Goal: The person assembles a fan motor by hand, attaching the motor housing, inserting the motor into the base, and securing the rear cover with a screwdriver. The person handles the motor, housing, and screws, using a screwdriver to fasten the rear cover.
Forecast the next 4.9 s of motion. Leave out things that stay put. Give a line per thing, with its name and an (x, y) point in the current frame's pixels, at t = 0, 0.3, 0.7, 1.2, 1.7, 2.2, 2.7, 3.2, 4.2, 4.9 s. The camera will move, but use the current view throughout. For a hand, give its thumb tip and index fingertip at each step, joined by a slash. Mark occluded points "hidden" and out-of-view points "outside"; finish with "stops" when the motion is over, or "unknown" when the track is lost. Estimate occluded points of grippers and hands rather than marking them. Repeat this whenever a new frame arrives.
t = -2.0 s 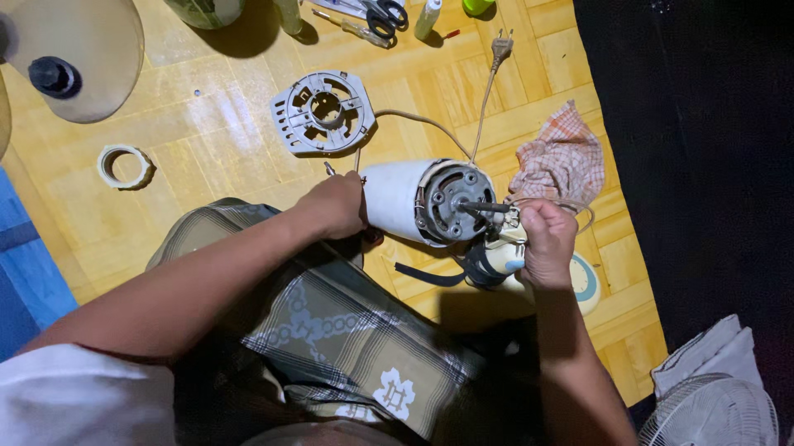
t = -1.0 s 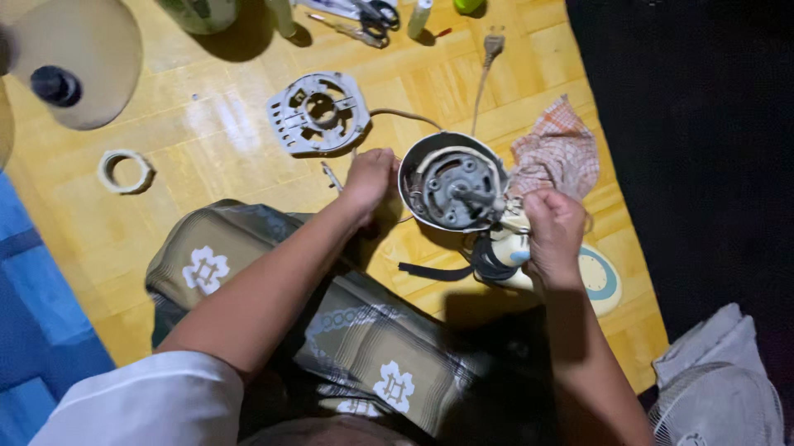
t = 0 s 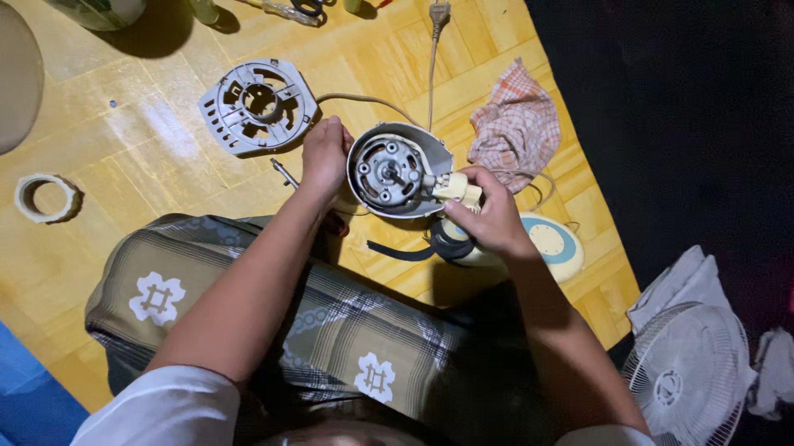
fan motor with white housing and cream base: (397, 173) (390, 168) (389, 159) (373, 166) (349, 148) (359, 148) (350, 178) (350, 178) (350, 178) (439, 232)
white slotted motor cover plate: (258, 107) (258, 107) (258, 107) (258, 107) (258, 107) (264, 99) (413, 7) (380, 144) (390, 152) (396, 167)
left hand: (334, 118)/(346, 140) (323, 116)/(340, 138) (314, 118)/(330, 133) (316, 117)/(333, 130) (318, 112)/(336, 126) (336, 124)/(348, 137) (304, 123)/(321, 132) (307, 125)/(321, 136) (313, 114)/(318, 128) (367, 132)/(364, 114)
right hand: (449, 205)/(453, 183) (441, 205)/(448, 179) (435, 206)/(452, 152) (425, 238)/(420, 181) (314, 97)/(241, 9) (305, 128)/(224, 45) (416, 94)/outside (382, 209)/(403, 84) (397, 222)/(410, 122) (447, 157)/(447, 147)

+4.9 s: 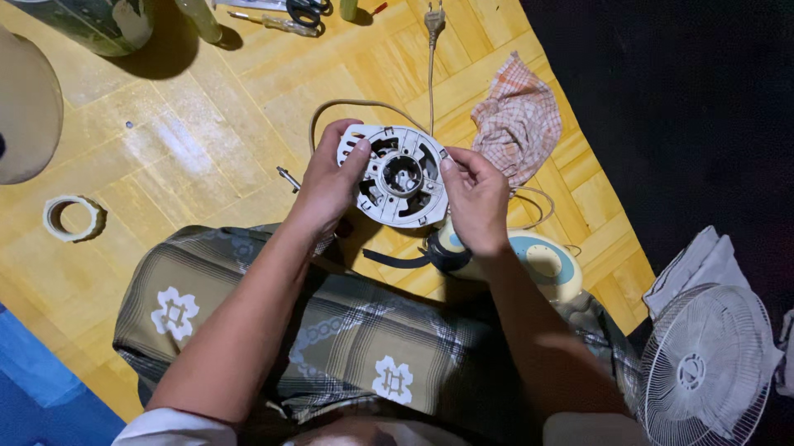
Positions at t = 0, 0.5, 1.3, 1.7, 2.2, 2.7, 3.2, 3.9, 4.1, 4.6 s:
fan motor with white housing and cream base: (440, 235) (448, 237) (424, 224) (438, 234) (440, 236) (444, 242) (447, 248) (444, 266) (442, 270) (393, 235)
white slotted motor cover plate: (397, 176) (397, 191) (394, 189) (406, 197) (405, 197) (401, 200) (405, 196) (394, 189) (391, 185) (392, 164)
left hand: (365, 145)/(362, 128) (374, 146)/(381, 151) (361, 149)/(365, 141) (388, 154)/(393, 146) (392, 150)/(399, 149) (396, 156)/(403, 154) (378, 164)/(381, 127) (381, 235)/(344, 132) (378, 233)/(343, 136) (355, 193)/(358, 166)
right hand: (445, 162)/(444, 152) (443, 177)/(435, 169) (432, 156)/(430, 158) (448, 172)/(451, 172) (453, 182)/(448, 182) (445, 184)/(432, 177) (448, 185)/(435, 174) (418, 233)/(423, 182) (416, 232)/(424, 183) (375, 214)/(445, 144)

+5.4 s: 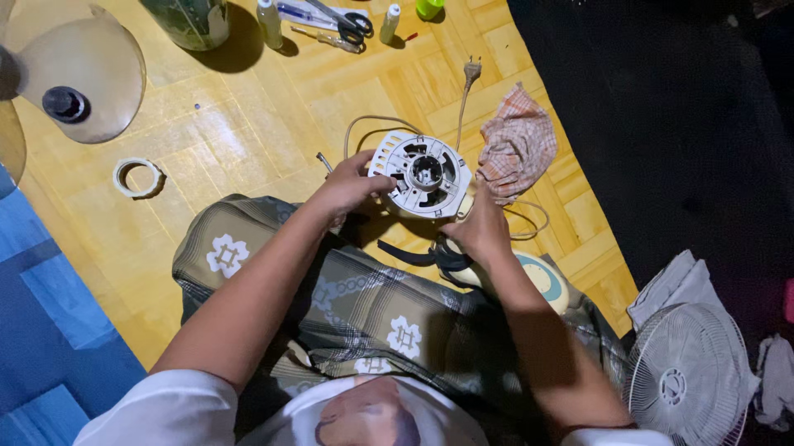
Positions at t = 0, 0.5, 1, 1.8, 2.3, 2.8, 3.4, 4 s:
fan motor with white housing and cream base: (422, 208) (420, 196) (449, 172) (439, 157) (472, 198) (469, 202) (466, 191) (472, 167)
white slotted motor cover plate: (421, 173) (434, 167) (490, 141) (491, 122) (472, 143) (460, 158) (452, 133) (473, 108)
left hand: (391, 184)/(392, 162) (401, 176)/(402, 144) (399, 134)/(384, 115) (383, 138)/(419, 128) (380, 125)/(381, 91) (438, 142)/(425, 86) (438, 205)/(416, 184) (491, 221)/(458, 195)
right hand: (441, 230)/(479, 179) (449, 226)/(456, 196) (488, 214)/(499, 179) (483, 210)/(501, 181) (487, 212)/(500, 196) (473, 218)/(490, 192) (458, 210)/(476, 198) (499, 199)/(467, 186)

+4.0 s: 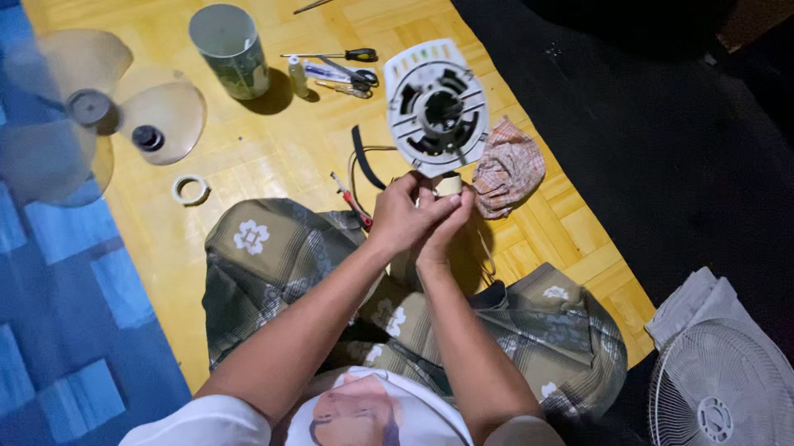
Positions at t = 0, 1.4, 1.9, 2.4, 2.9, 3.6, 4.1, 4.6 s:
fan motor with white housing and cream base: (440, 161) (460, 213) (437, 244) (411, 243) (422, 250) (412, 237) (408, 237) (404, 240)
white slotted motor cover plate: (437, 109) (469, 152) (448, 192) (422, 198) (445, 204) (430, 189) (426, 186) (430, 179)
left hand: (453, 202)/(429, 186) (450, 256)/(448, 229) (417, 289)/(419, 266) (403, 290)/(407, 248) (398, 238)/(385, 210) (395, 215)/(389, 178) (393, 214)/(385, 174) (345, 141)/(346, 135)
right hand: (470, 192)/(441, 182) (447, 233)/(461, 222) (404, 264)/(442, 248) (499, 234)/(512, 203) (464, 224)/(475, 182) (460, 200)/(467, 169) (461, 193)/(458, 172) (511, 167)/(515, 159)

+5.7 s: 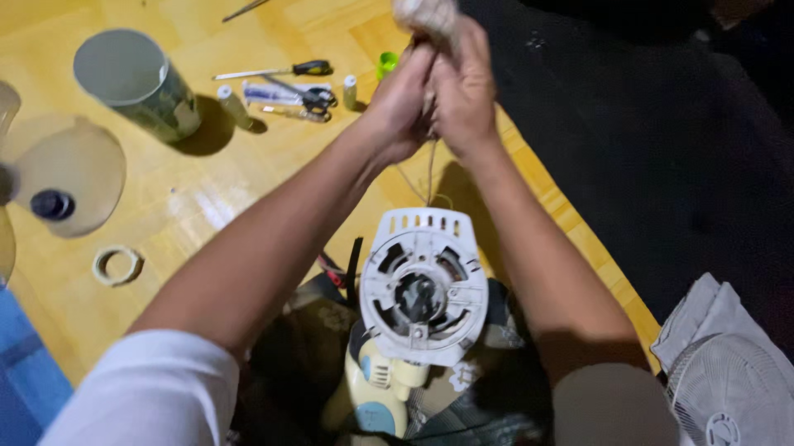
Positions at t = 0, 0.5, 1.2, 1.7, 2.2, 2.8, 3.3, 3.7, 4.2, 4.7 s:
red and white checkered cloth: (428, 19) (477, 155) (518, 209) stops
red and black screwdriver: (331, 270) (331, 270) (331, 270) (331, 270) (323, 234) (415, 171) (485, 186) (475, 210) (476, 217) (472, 228)
small dark screw: hidden hidden hidden hidden hidden (305, 158) (361, 167) (382, 187) (391, 197) (391, 196)
beige power cord with plug: (429, 180) (429, 180) (323, 151) (374, 123) (405, 119) stops
left hand: (446, 46)/(462, 52) (308, 180)/(296, 188) (305, 247)/(317, 241) (293, 218)/(291, 208) (308, 208)/(307, 206) (304, 164)/(299, 158) (359, 180)/(358, 159) (377, 197)/(381, 178) (386, 206)/(390, 190) (386, 207)/(390, 193)
right hand: (445, 60)/(443, 17) (470, 154)/(490, 152) (370, 274)/(365, 266) (397, 247)/(411, 237) (347, 268)/(358, 252) (449, 192)/(448, 180) (584, 149)/(557, 142) (573, 159)/(546, 153) (569, 159)/(549, 156) (555, 181)/(547, 170)

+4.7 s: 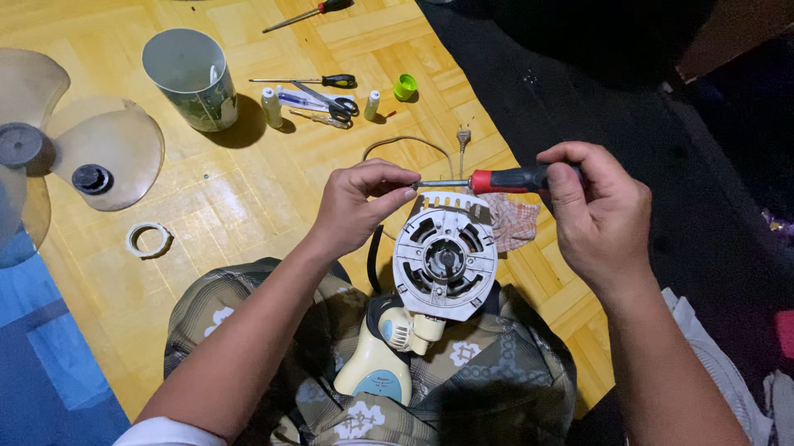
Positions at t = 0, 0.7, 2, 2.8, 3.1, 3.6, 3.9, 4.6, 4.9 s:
red and black screwdriver: (494, 181) (498, 181) (522, 196) (527, 203) (524, 206) (520, 208) (523, 207) (516, 201) (515, 208)
small dark screw: (416, 185) (416, 187) (424, 210) (418, 202) (419, 204) (423, 205) (426, 207) (431, 206) (437, 207)
left hand: (411, 193)/(415, 182) (412, 195)/(416, 184) (419, 218)/(418, 205) (409, 209)/(408, 198) (411, 210)/(410, 198) (413, 213)/(413, 201) (416, 217)/(416, 204) (424, 217)/(429, 200) (436, 221)/(441, 196)
right hand: (550, 165)/(543, 161) (554, 158)/(545, 159) (536, 195)/(576, 150) (539, 201)/(581, 166) (537, 204)/(577, 162) (534, 205)/(574, 168) (534, 209)/(577, 171) (548, 198)/(580, 163) (557, 205)/(578, 177)

